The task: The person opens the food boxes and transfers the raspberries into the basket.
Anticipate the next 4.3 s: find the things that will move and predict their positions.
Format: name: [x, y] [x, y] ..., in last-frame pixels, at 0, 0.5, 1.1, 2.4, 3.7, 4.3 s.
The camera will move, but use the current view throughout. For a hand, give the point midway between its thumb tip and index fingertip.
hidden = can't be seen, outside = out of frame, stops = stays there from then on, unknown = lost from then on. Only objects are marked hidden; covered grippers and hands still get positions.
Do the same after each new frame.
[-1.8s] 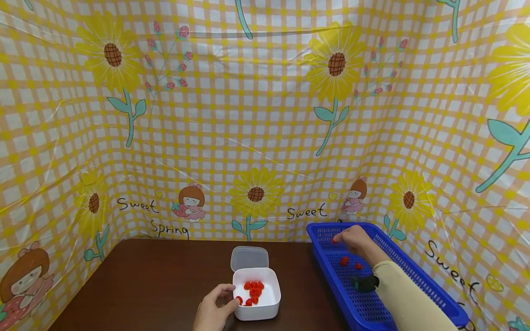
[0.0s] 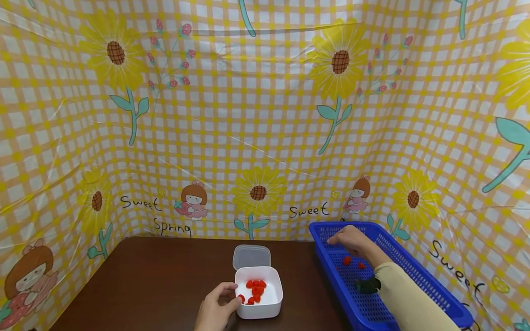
right hand: [344, 243] [315, 236] [291, 252] [270, 281] [269, 289] [270, 283]

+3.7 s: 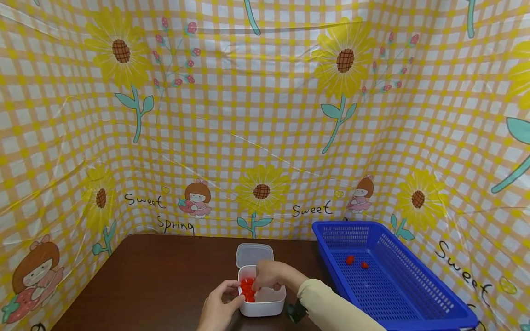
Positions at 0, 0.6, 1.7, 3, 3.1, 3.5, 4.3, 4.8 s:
red raspberry: hidden hidden hidden [249, 282] [249, 282] [250, 282] [250, 272] [257, 258]
right hand: [272, 287] [273, 281] [269, 280] [265, 282] [265, 281] [264, 281] [263, 273] [269, 260]

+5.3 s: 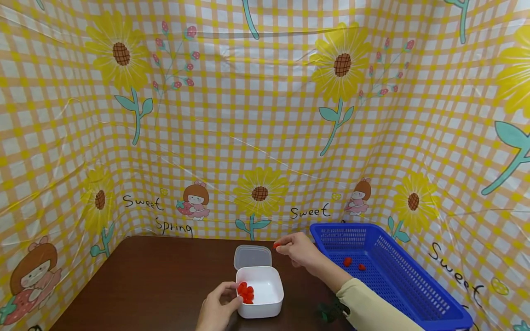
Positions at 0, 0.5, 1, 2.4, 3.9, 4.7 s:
red raspberry: [277, 246] [302, 236] [321, 236] [351, 259] [339, 271] [339, 271]
right hand: [289, 246] [314, 236] [333, 236] [364, 256] [314, 237] [286, 252]

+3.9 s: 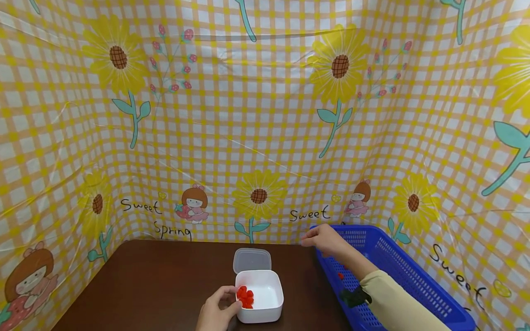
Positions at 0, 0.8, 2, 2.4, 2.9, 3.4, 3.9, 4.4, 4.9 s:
right hand: [314, 240] [285, 254] [264, 274] [259, 281] [257, 288] [258, 290] stops

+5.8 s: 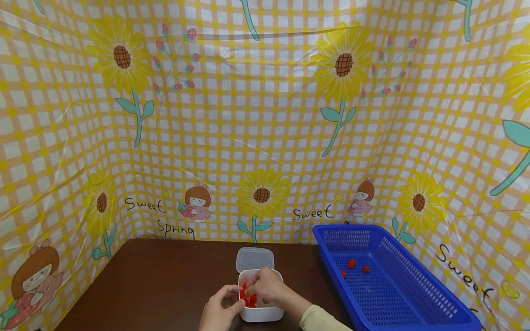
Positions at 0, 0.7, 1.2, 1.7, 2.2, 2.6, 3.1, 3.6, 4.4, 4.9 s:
red raspberry: [247, 292] [254, 277] [273, 258] [298, 248] [317, 244] [335, 245] [348, 253] [355, 262] [363, 274] [363, 274]
right hand: [262, 290] [268, 277] [287, 257] [310, 246] [329, 242] [346, 244] [362, 252] [368, 258] [371, 258] [344, 244]

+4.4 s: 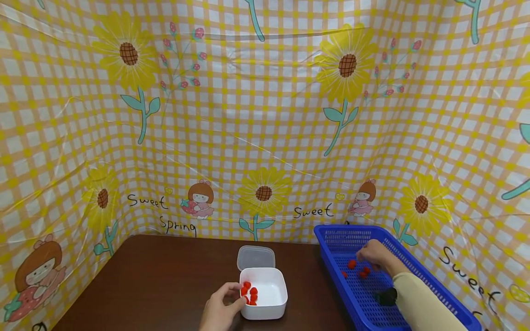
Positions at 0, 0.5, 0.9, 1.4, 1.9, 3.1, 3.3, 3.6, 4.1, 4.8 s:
right hand: [372, 258] [345, 243] [329, 240] [312, 243] [297, 250] [272, 271] [270, 274] [269, 278] [271, 286] [270, 289]

